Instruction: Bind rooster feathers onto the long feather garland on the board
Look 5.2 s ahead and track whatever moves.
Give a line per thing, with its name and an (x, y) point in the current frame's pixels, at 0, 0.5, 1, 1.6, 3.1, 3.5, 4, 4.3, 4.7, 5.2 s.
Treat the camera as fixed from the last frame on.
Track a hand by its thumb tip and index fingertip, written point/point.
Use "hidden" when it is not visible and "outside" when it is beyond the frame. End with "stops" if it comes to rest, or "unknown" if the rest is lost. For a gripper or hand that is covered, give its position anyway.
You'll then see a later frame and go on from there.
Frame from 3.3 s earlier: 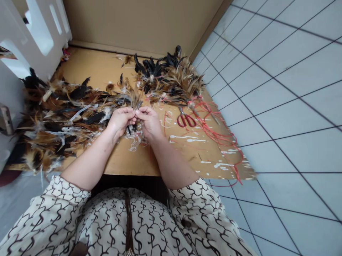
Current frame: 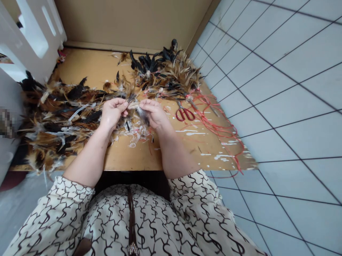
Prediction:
small bunch of brown rooster feathers: (129, 94) (134, 97) (136, 97) (129, 91) (141, 104) (141, 105) (125, 91) (132, 96) (134, 98) (137, 99)
dark grey fluffy feather: (142, 113) (141, 113) (141, 111) (146, 116) (141, 120) (141, 115) (129, 95) (136, 103) (137, 105) (140, 104)
left hand: (130, 103)/(128, 104) (130, 105)/(130, 106) (129, 106)/(129, 109) (129, 101)/(127, 104) (133, 109)/(134, 111) (132, 109)/(133, 111) (123, 100)/(121, 104) (129, 105)/(128, 109) (129, 106)/(130, 109) (134, 109)/(131, 110)
right hand: (138, 105)/(140, 106) (136, 104)/(141, 105) (137, 103)/(141, 103) (135, 107)/(139, 106) (130, 114)/(136, 113) (133, 113)/(134, 110) (132, 107)/(132, 106) (126, 107)/(131, 107) (126, 107)/(132, 109) (130, 107)/(136, 110)

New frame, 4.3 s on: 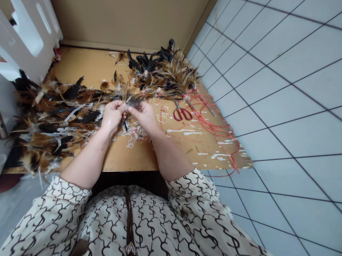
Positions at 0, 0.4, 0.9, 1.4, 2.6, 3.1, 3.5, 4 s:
small bunch of brown rooster feathers: (130, 96) (132, 98) (134, 99) (135, 99) (127, 93) (121, 86) (122, 87) (131, 96)
dark grey fluffy feather: (134, 103) (134, 105) (137, 104) (137, 99) (128, 91) (121, 85) (122, 85) (132, 94)
left hand: (126, 105)/(125, 108) (127, 106)/(127, 108) (132, 109)/(128, 110) (136, 111)/(129, 113) (127, 104)/(125, 107) (123, 99)/(122, 103) (123, 99)/(121, 103) (125, 104)/(125, 107)
right hand: (123, 106)/(129, 106) (124, 107)/(130, 109) (128, 107)/(134, 109) (128, 108)/(132, 107) (133, 100)/(137, 102) (126, 118)/(120, 118) (128, 114)/(125, 116) (131, 110)/(130, 110)

